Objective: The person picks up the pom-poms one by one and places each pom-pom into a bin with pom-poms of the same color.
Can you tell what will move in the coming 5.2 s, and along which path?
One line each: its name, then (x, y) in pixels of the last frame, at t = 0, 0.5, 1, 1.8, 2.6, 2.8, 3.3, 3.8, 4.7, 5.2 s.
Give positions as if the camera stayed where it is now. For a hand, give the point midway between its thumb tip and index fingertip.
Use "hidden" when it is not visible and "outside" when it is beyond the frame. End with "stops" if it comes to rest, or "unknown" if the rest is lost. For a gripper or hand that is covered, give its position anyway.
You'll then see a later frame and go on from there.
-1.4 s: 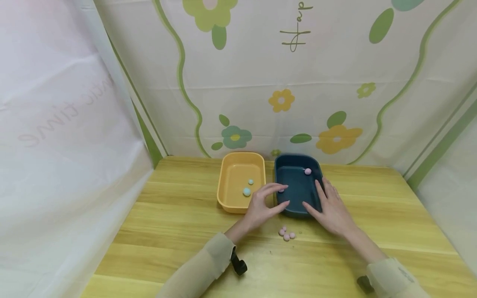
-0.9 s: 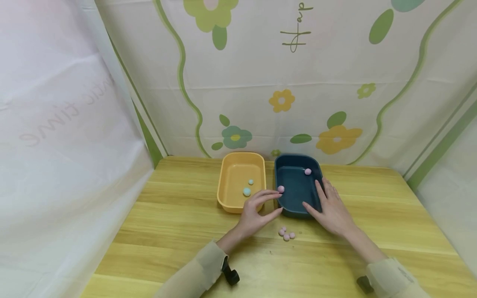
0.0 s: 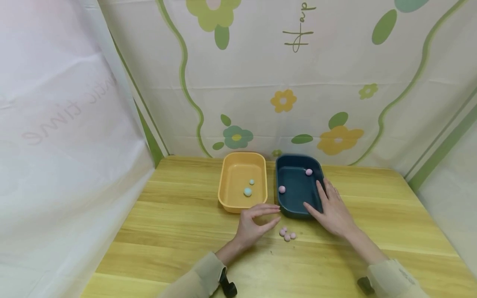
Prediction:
pink pom-pom: (282, 233) (282, 233) (282, 233) (283, 233) (281, 230) (280, 227) (283, 224) (288, 218) (289, 200) (289, 193)
left hand: (280, 218) (283, 224) (284, 229) (285, 236) (283, 233) (283, 230) (285, 227) (290, 220) (290, 203) (290, 196)

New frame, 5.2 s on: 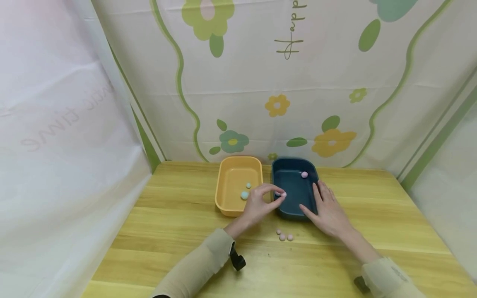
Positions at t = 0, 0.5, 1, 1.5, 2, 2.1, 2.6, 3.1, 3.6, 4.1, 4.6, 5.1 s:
pink pom-pom: (284, 195) (287, 191) (290, 188) (293, 187) (295, 187) (294, 189) (292, 196) stops
left hand: (286, 197) (289, 193) (292, 191) (295, 189) (297, 188) (297, 188) (293, 198) (290, 209) (289, 224) (288, 233) (287, 236) (286, 238)

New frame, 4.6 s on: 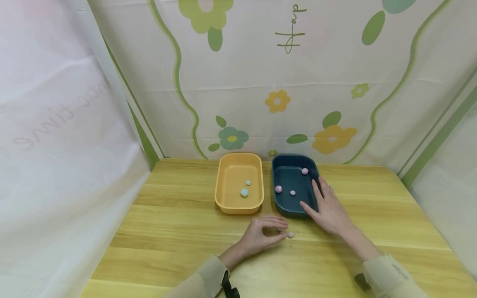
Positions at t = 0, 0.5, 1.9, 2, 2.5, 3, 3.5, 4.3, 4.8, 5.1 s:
pink pom-pom: (283, 233) (284, 233) (282, 233) (282, 233) (281, 229) (282, 228) (282, 225) (289, 215) (289, 206) (289, 203)
left hand: (288, 235) (287, 236) (285, 237) (285, 236) (284, 232) (284, 230) (285, 227) (291, 217) (292, 209) (292, 206)

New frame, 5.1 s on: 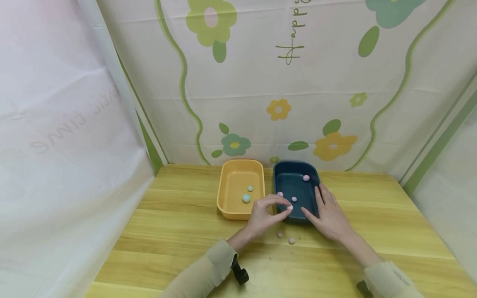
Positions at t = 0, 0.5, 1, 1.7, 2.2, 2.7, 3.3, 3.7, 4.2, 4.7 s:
pink pom-pom: (290, 208) (290, 206) (294, 201) (296, 195) (296, 193) (296, 192) (296, 192) (291, 208) stops
left hand: (292, 210) (292, 208) (296, 203) (298, 197) (298, 194) (299, 193) (299, 193) (299, 196) (297, 209) (290, 217)

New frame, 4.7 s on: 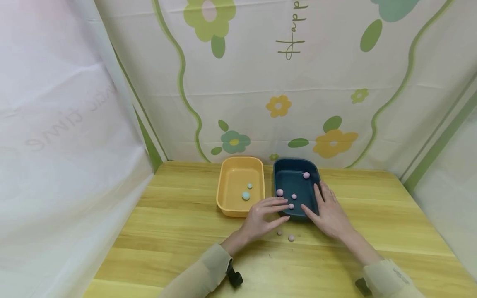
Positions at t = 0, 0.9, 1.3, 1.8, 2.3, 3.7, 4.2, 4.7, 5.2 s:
small pink pom-pom: (279, 233) (279, 233) (279, 233) (280, 232) (279, 231) (282, 218) (286, 209) (286, 202) (294, 200)
left hand: (290, 215) (288, 230) (284, 232) (283, 237) (281, 234) (285, 221) (288, 211) (289, 204) (297, 201)

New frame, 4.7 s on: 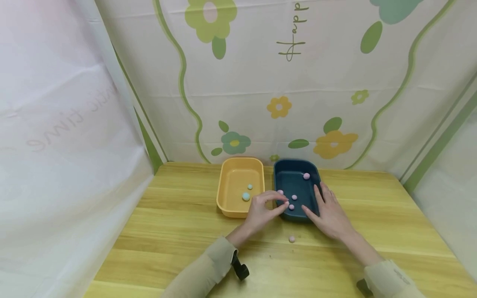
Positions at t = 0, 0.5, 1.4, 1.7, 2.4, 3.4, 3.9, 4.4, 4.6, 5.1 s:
small pink pom-pom: (287, 203) (295, 201) (299, 195) (301, 193) (303, 182) (303, 212) hidden hidden hidden hidden
left hand: (289, 205) (297, 202) (302, 195) (304, 193) (306, 182) (300, 201) (297, 214) (295, 230) (294, 236) (295, 239)

